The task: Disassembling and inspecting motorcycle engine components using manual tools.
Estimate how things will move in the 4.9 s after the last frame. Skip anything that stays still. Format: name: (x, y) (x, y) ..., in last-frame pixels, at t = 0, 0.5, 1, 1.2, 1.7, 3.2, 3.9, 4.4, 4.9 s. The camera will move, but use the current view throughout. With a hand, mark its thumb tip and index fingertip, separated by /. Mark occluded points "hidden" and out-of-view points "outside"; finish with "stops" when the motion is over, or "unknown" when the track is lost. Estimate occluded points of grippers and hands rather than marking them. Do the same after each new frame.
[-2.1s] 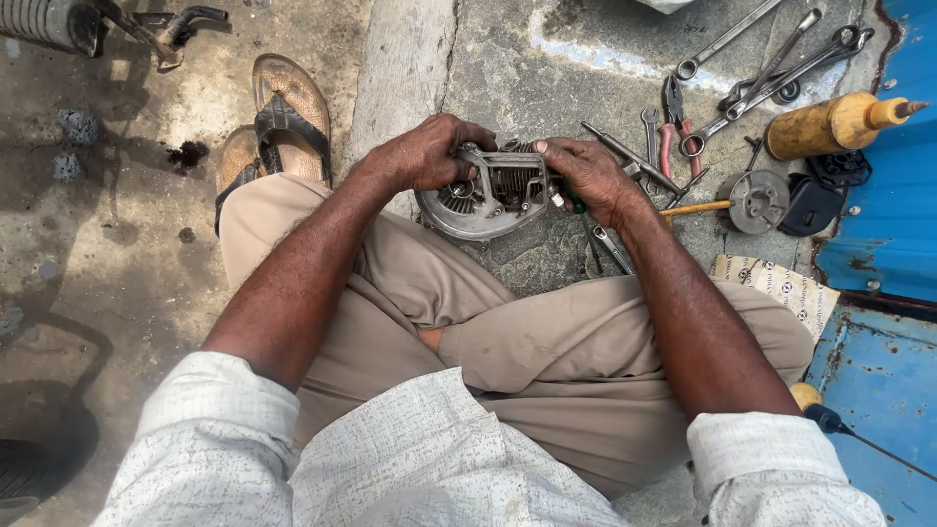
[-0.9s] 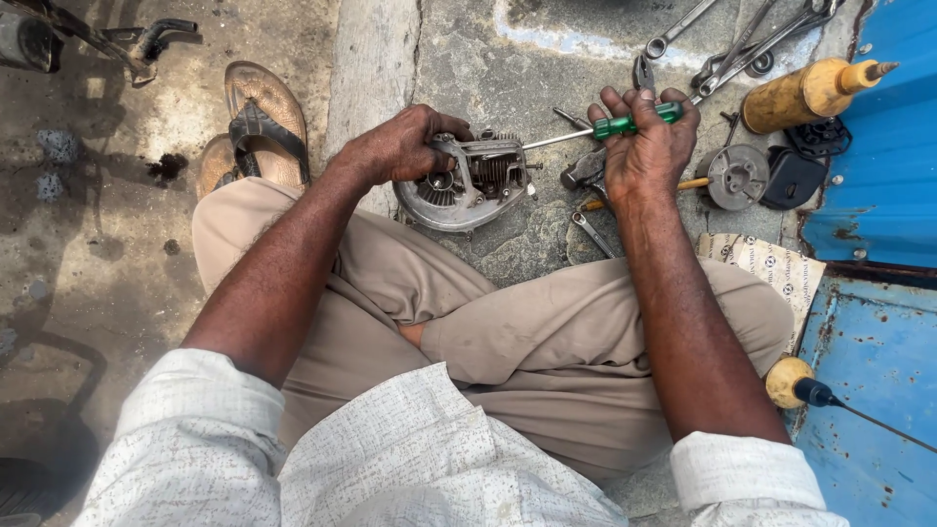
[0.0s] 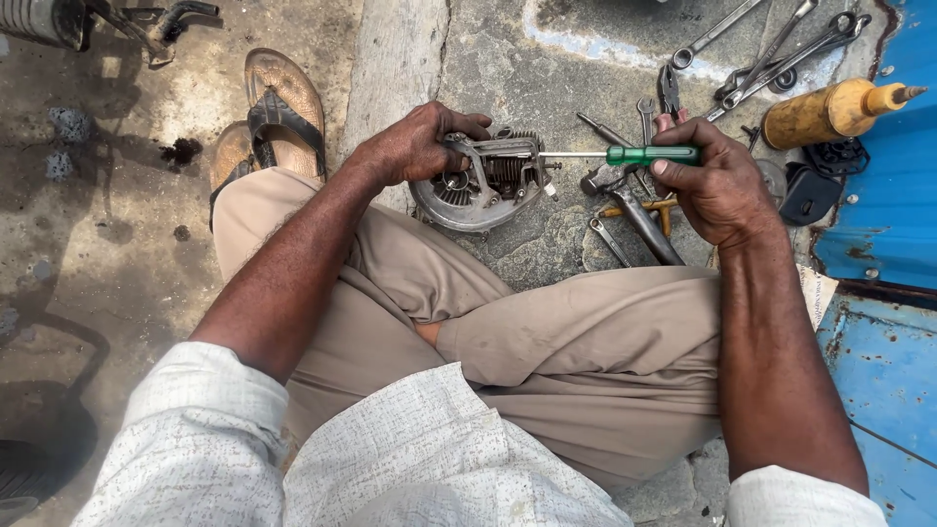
silver engine crankcase with piston: (463, 189) (455, 194) (432, 168) (446, 131) (485, 76) (460, 71) (467, 64) stops
finned engine cylinder with spark plug: (512, 167) (505, 174) (485, 180) (484, 152) (501, 116) (484, 113) (492, 103) stops
green-handled screwdriver: (616, 154) (610, 164) (572, 212) (561, 204) (555, 177) (518, 189) (514, 164) (522, 190) (516, 174)
left hand: (460, 170)/(492, 139) (455, 171)/(486, 148) (453, 140)/(485, 137) (474, 97)/(497, 114) (478, 100)/(476, 4) (447, 40)/(433, 43) (456, 30)/(440, 49) (451, 29)/(438, 46) (455, 35)/(436, 56)
right hand: (653, 158)/(656, 148) (645, 161)/(640, 164) (585, 230)/(573, 208) (568, 223)/(560, 199) (557, 194)/(554, 171) (536, 194)/(525, 180) (529, 214)/(528, 159) (544, 190)/(509, 196) (526, 215)/(535, 165)

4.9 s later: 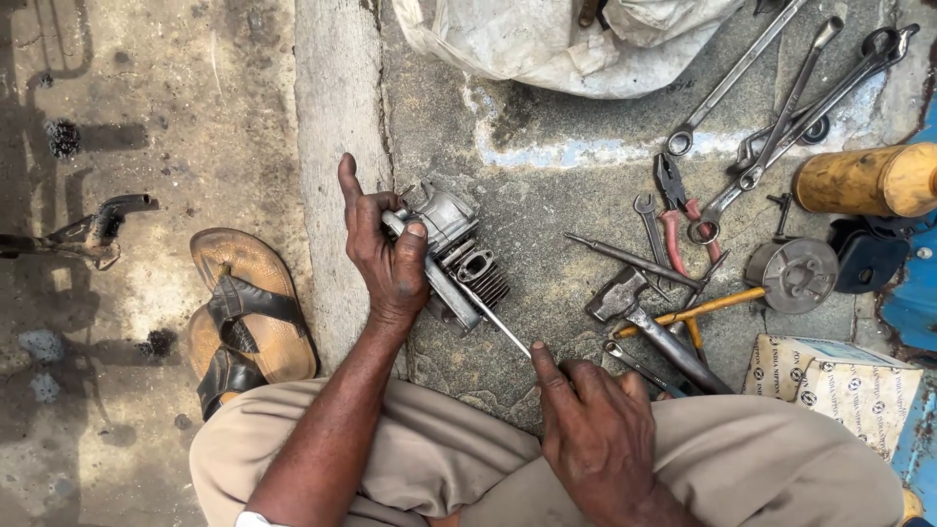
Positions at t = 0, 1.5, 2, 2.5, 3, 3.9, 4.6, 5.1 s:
silver engine crankcase with piston: (438, 231) (439, 226) (431, 223) (438, 226) (435, 228) (435, 227) (438, 229) (452, 249)
finned engine cylinder with spark plug: (479, 275) (479, 274) (472, 271) (479, 274) (476, 276) (477, 274) (483, 272) (481, 297)
green-handled screwdriver: (524, 351) (533, 373) (534, 364) (534, 371) (547, 367) (540, 369) (506, 244) (520, 279)
left hand: (412, 219)/(398, 210) (415, 219)/(401, 207) (406, 215)/(394, 206) (407, 218)/(399, 205) (408, 218)/(397, 207) (406, 219)/(395, 207) (411, 220)/(403, 205) (447, 201)/(427, 188)
right hand: (545, 401)/(545, 343) (546, 397)/(533, 374) (558, 405)/(569, 351) (541, 393)/(535, 369) (581, 396)/(570, 358) (552, 394)/(558, 340) (484, 303)/(505, 246) (495, 305)/(489, 293)

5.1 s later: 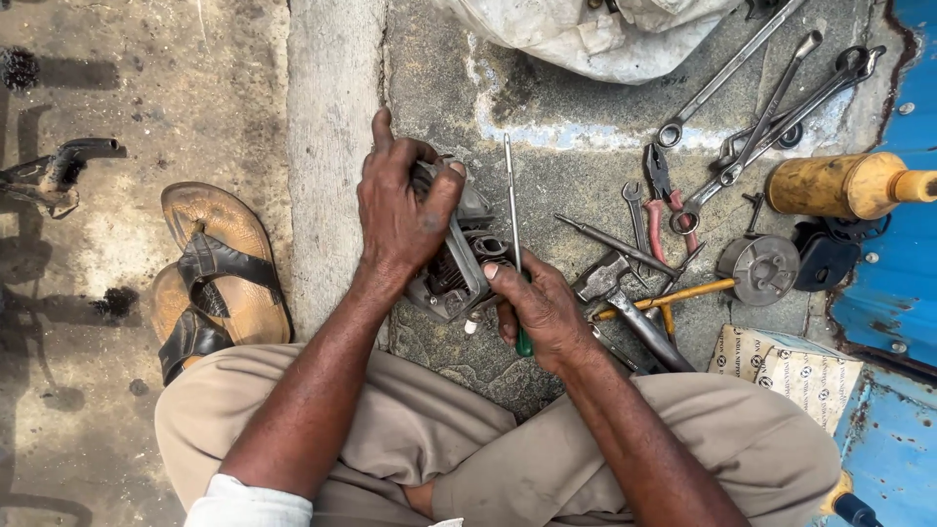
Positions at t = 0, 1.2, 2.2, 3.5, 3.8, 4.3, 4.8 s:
silver engine crankcase with piston: (451, 220) (460, 313) (413, 241) (383, 257) (388, 254) (392, 241) (401, 217)
finned engine cylinder with spark plug: (477, 266) (507, 340) (456, 280) (424, 281) (429, 280) (426, 270) (429, 249)
green-handled screwdriver: (515, 249) (537, 335) (476, 235) (443, 222) (453, 230) (444, 213) (450, 226)
left hand: (451, 169)/(429, 161) (484, 302)/(407, 266) (375, 237)/(362, 197) (417, 237)/(312, 187) (405, 233)/(315, 192) (392, 226)/(330, 195) (395, 177)/(333, 169)
right hand: (493, 269)/(483, 266) (497, 375)/(512, 327) (445, 314)/(480, 233) (386, 321)/(453, 236) (390, 324)/(448, 242) (401, 314)/(445, 224) (402, 279)/(431, 218)

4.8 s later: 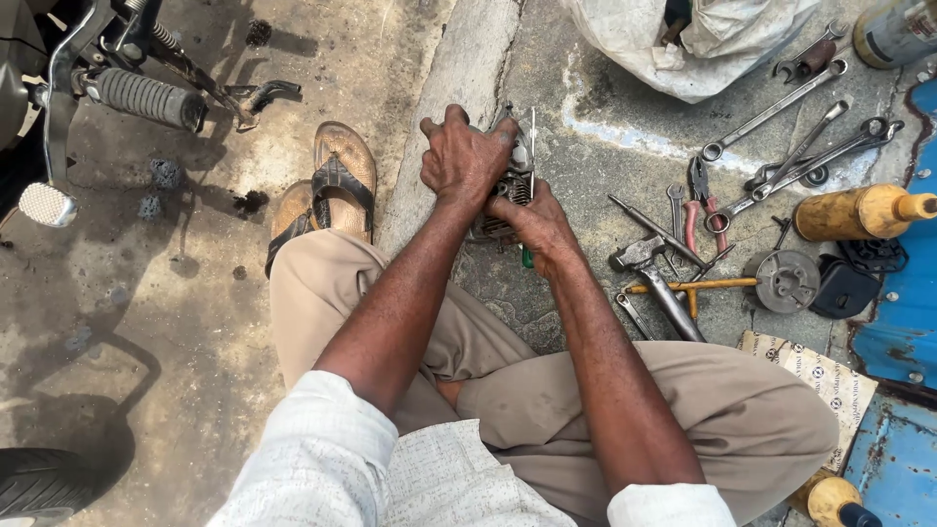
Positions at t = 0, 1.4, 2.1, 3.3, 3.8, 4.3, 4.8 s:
silver engine crankcase with piston: (505, 149) (540, 160) (491, 168) (494, 224) stops
finned engine cylinder with spark plug: (508, 202) (538, 231) (554, 284) (587, 284) (573, 345) (606, 315) (572, 316)
green-handled screwdriver: (530, 187) (555, 268) (580, 270) (647, 292) (635, 391) (682, 211) (656, 212)
left hand: (507, 129)/(462, 121) (569, 137)/(510, 107) (501, 115)/(462, 120) (481, 271)/(445, 207) (563, 420)/(572, 295) (575, 418)/(554, 302) (543, 399)/(515, 284)
right hand: (485, 209)/(514, 187) (543, 221)/(534, 224) (550, 283)/(558, 263) (544, 315)/(648, 250) (564, 361)/(606, 341) (640, 268)/(662, 244) (624, 275)/(659, 238)

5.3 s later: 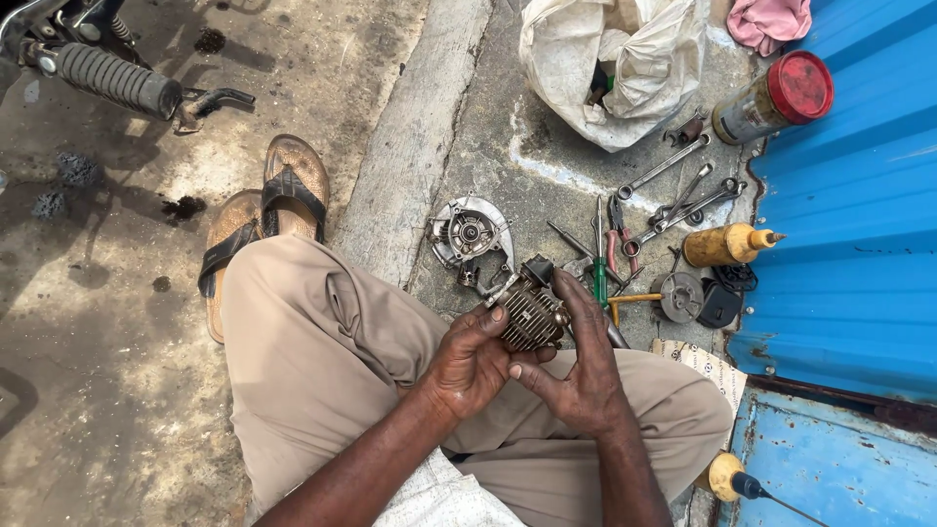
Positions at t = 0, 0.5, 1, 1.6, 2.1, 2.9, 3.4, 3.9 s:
silver engine crankcase with piston: (471, 240) (471, 240) (471, 240) (507, 252) (497, 238) (494, 284) stops
finned engine cylinder with spark plug: (529, 310) (544, 318) (562, 323) (589, 310) (577, 298) (583, 300) (591, 296) (599, 234)
left hand: (500, 307)/(527, 301) (498, 313)/(551, 311) (517, 326)/(562, 329) (519, 254)/(492, 222) (476, 232)/(472, 240) (481, 288)/(494, 284) (471, 288)/(485, 284) (482, 291)/(495, 291)
right hand: (515, 369)/(560, 280) (518, 363)/(619, 301) (554, 346)/(624, 303) (595, 334)/(624, 303) (578, 331)/(611, 285) (602, 331)/(617, 265) (611, 326)/(630, 267) (616, 253)/(635, 212)

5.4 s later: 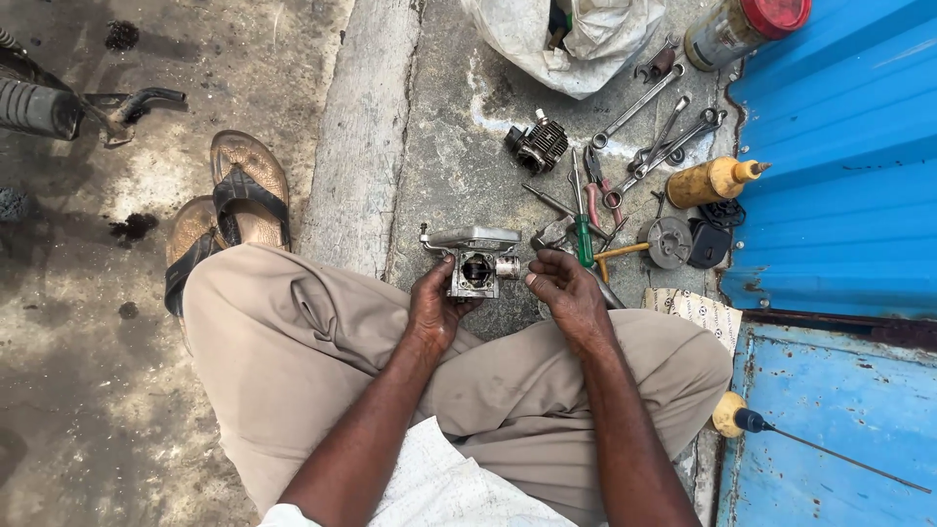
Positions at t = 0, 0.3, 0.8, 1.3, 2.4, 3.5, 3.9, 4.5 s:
silver engine crankcase with piston: (474, 261) (476, 258) (479, 257) (481, 257) (482, 252) (493, 265) (549, 300) (627, 379)
left hand: (447, 257)/(462, 260) (447, 254)/(465, 256) (454, 251)/(469, 251) (454, 254)/(473, 257) (458, 251)/(475, 256) (440, 270)/(474, 276) (495, 318)/(538, 301) (595, 436)/(542, 327)
right hand: (532, 275)/(540, 253) (502, 285)/(518, 255) (495, 269)/(510, 254) (497, 272)/(512, 251) (493, 273)/(509, 251) (517, 282)/(536, 251) (593, 348)/(623, 293) (666, 432)/(743, 363)

